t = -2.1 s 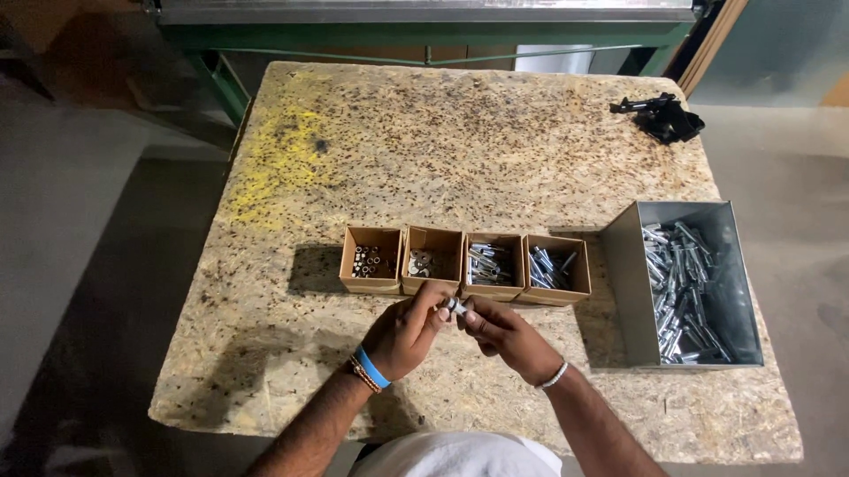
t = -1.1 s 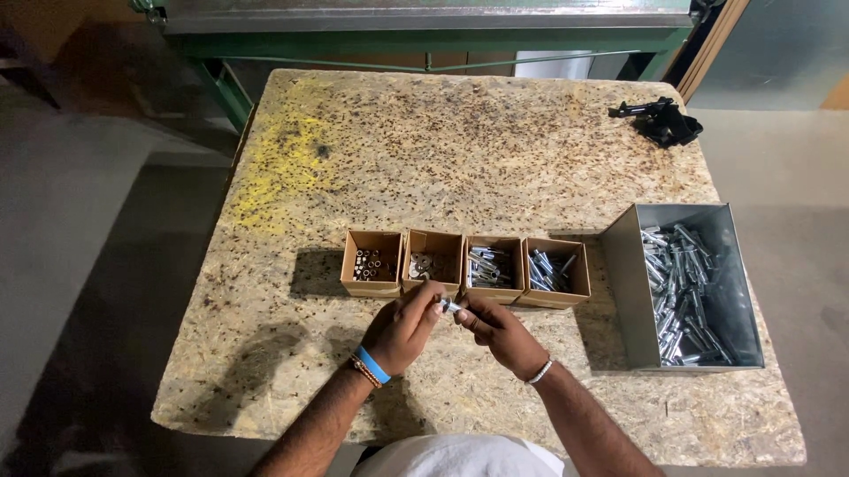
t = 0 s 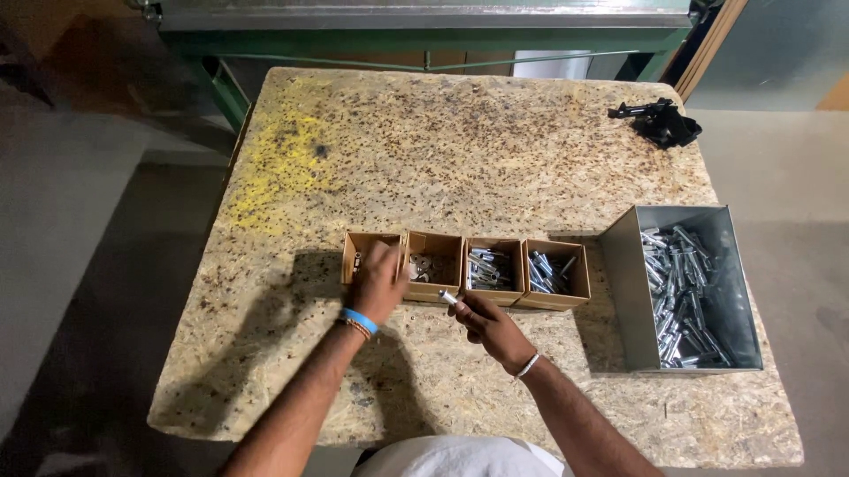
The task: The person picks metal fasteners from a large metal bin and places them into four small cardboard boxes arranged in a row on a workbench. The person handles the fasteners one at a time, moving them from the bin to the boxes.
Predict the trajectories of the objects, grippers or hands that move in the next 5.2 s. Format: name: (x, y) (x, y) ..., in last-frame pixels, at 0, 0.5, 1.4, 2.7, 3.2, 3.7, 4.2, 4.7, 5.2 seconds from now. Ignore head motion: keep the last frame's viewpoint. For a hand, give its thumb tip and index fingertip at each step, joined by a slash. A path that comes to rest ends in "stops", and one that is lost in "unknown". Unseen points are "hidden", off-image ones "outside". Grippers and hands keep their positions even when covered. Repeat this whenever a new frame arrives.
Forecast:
silver anchor bolt: (450, 299) (475, 300) hidden hidden (686, 340) (572, 353) (525, 337) (497, 336) (468, 317)
left hand: (407, 272)/(408, 255) (442, 277)/(444, 265) (473, 283)/(481, 273) (474, 310)/(480, 301) (502, 326)/(511, 315) (568, 341)/(577, 335) (523, 335)/(524, 328) (495, 324)/(488, 320) (462, 310)/(459, 311)
right hand: (452, 301)/(447, 306) (481, 303)/(473, 306) (564, 298)/(568, 287) (646, 315)/(644, 308) (683, 348)/(688, 343) (576, 364)/(562, 362) (523, 347)/(515, 350) (494, 339)/(484, 338) (464, 325)/(461, 327)

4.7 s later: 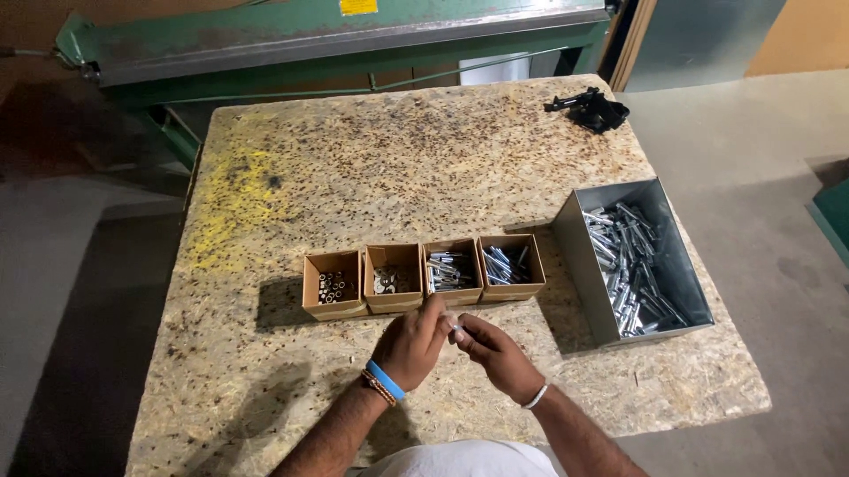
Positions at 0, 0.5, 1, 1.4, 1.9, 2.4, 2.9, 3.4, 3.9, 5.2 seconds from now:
large gray metal bin: (631, 262) (631, 262) (631, 262) (631, 262) (631, 262) (631, 262) (631, 262) (621, 252) (618, 257) (604, 260)
silver anchor bolt: (456, 330) (428, 317) (424, 302) (431, 303) (459, 302) (505, 259) hidden hidden hidden hidden
left hand: (451, 319)/(445, 317) (419, 311)/(417, 313) (350, 278)/(338, 273) (430, 306)/(432, 292) (452, 303)/(452, 290) (433, 272)/(439, 257) (544, 298)/(536, 296) (621, 296)/(590, 310) (601, 287)/(588, 295) (583, 293)/(572, 302)
right hand: (454, 334)/(446, 335) (425, 325)/(424, 328) (423, 306)/(418, 303) (438, 315)/(430, 305) (456, 304)/(451, 294) (509, 274)/(504, 262) (605, 287)/(603, 270) (669, 287)/(675, 276) (675, 302)/(663, 291) (670, 301)/(661, 289)

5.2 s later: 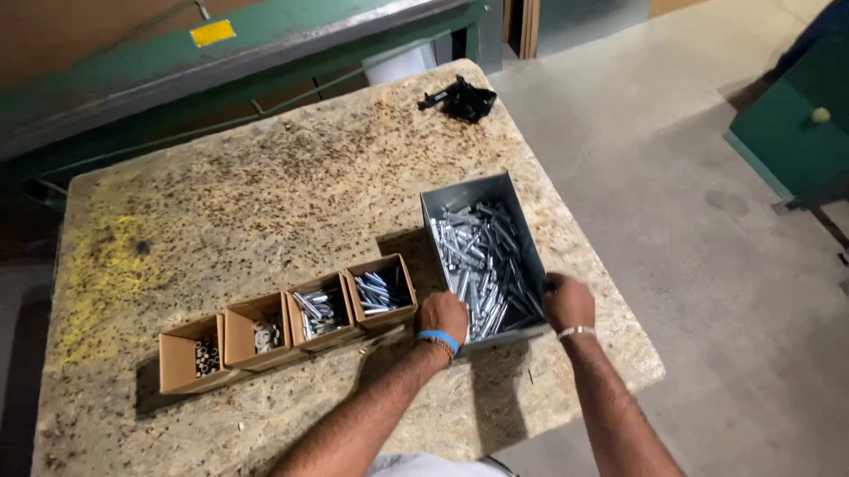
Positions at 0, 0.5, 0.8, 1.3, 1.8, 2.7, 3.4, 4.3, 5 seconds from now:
silver anchor bolt: hidden hidden hidden (422, 302) (297, 385) (258, 391) (265, 373) (257, 360) (296, 354)
left hand: (461, 303)/(455, 313) (456, 320)/(445, 336) (436, 330)/(419, 358) (362, 348)/(363, 334) (276, 394)/(279, 380) (239, 390)/(245, 391) (245, 352)/(254, 381) (211, 348)/(202, 333) (282, 353)/(283, 330)
right hand: (548, 292)/(542, 279) (496, 279)/(495, 254) (459, 278)/(458, 259) (444, 310)/(438, 306) (309, 381)/(309, 396) (266, 395)/(263, 393) (261, 383)/(260, 371) (255, 363)/(256, 360) (306, 363)/(299, 357)

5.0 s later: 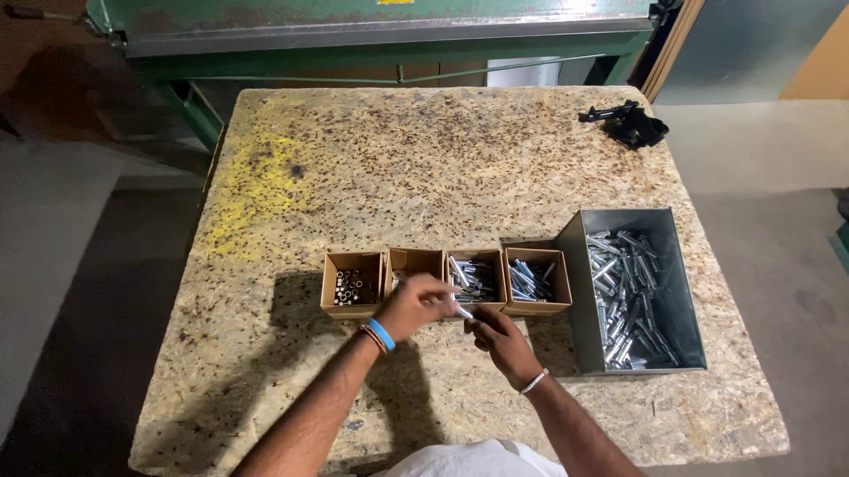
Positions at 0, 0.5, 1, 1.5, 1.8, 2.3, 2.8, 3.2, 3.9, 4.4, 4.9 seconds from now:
silver anchor bolt: (463, 311) (508, 319) (540, 287) hidden hidden hidden hidden hidden hidden hidden hidden
silver anchor bolt: hidden hidden hidden hidden hidden hidden (491, 344) (456, 347) (446, 343) (450, 336) (442, 317)
left hand: (452, 306)/(455, 285) (447, 282)/(448, 270) (453, 299)/(459, 283) (458, 316)/(460, 303) (483, 339)/(489, 327) (498, 345)/(504, 333) (478, 346)/(484, 338) (442, 344)/(438, 346) (439, 352)/(438, 336) (394, 300)/(395, 306) (407, 294)/(406, 275)
right hand: (471, 323)/(462, 315) (510, 327)/(506, 321) (547, 306)/(550, 291) (617, 301)/(621, 287) (613, 327)/(613, 324) (620, 329)/(624, 323) (498, 349)/(491, 357) (463, 351)/(461, 362) (454, 347)/(450, 358) (454, 341)/(447, 347) (445, 323)/(437, 327)

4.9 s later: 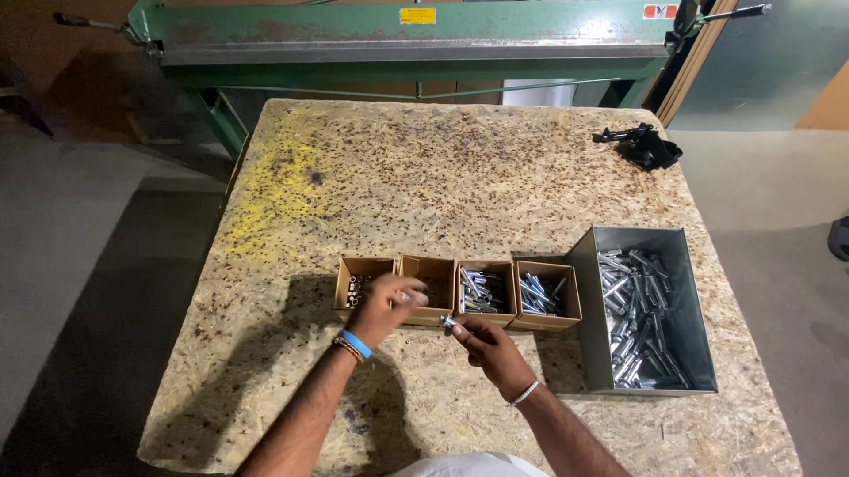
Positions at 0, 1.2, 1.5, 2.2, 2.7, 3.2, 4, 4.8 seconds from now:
silver anchor bolt: (451, 323) (506, 326) (546, 329) hidden hidden hidden hidden hidden
silver anchor bolt: hidden hidden hidden hidden hidden hidden (508, 337) (486, 344)
silver anchor sleeve: hidden hidden hidden hidden hidden hidden (508, 337) (486, 344)
left hand: (418, 298)/(417, 280) (467, 295)/(469, 288) (468, 289)/(471, 282) (473, 306)/(480, 300) (482, 340)/(489, 334) (483, 348)/(491, 341) (493, 335)/(497, 322) (468, 328)/(464, 335)
right hand: (454, 329)/(446, 333) (514, 334)/(508, 340) (553, 337)/(547, 329) (559, 295)/(560, 281) (610, 352)/(609, 347) (612, 357)/(613, 357) (530, 348)/(520, 341) (498, 340)/(484, 349)

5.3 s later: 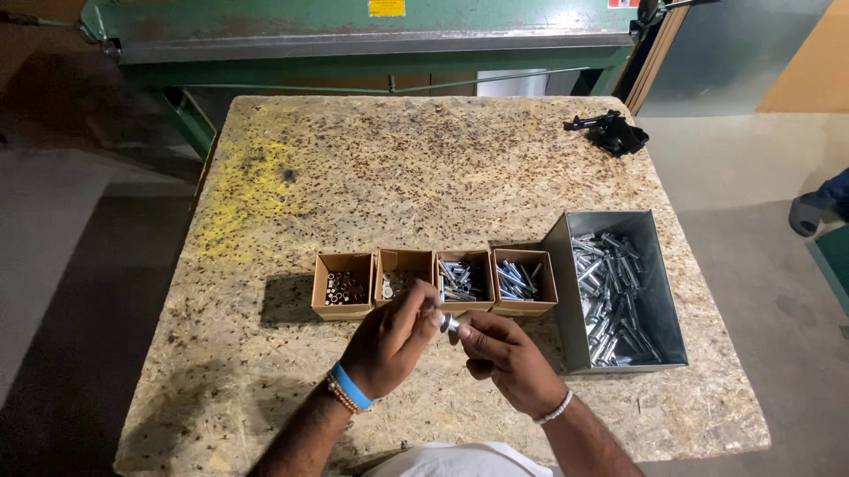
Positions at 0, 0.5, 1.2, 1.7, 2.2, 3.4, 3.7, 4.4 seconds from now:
silver anchor bolt: (451, 323) (448, 325) (450, 314) (457, 312) (453, 308) (470, 321) (472, 307) (494, 299)
silver anchor sleeve: (451, 323) (448, 325) (447, 312) (454, 310) (448, 305) (462, 318) (460, 305) (444, 289)
left hand: (438, 312)/(434, 322) (440, 313)/(427, 331) (389, 277)/(386, 264) (416, 284)/(416, 272) (449, 312)/(450, 300) (451, 327)/(448, 310) (457, 313)/(453, 299) (441, 295)/(439, 282)
right hand: (460, 330)/(457, 344) (454, 329)/(453, 345) (464, 299)/(433, 315) (476, 311)/(452, 309) (472, 321)/(465, 310) (490, 335)/(471, 317) (491, 323)/(483, 303) (517, 311)/(518, 294)

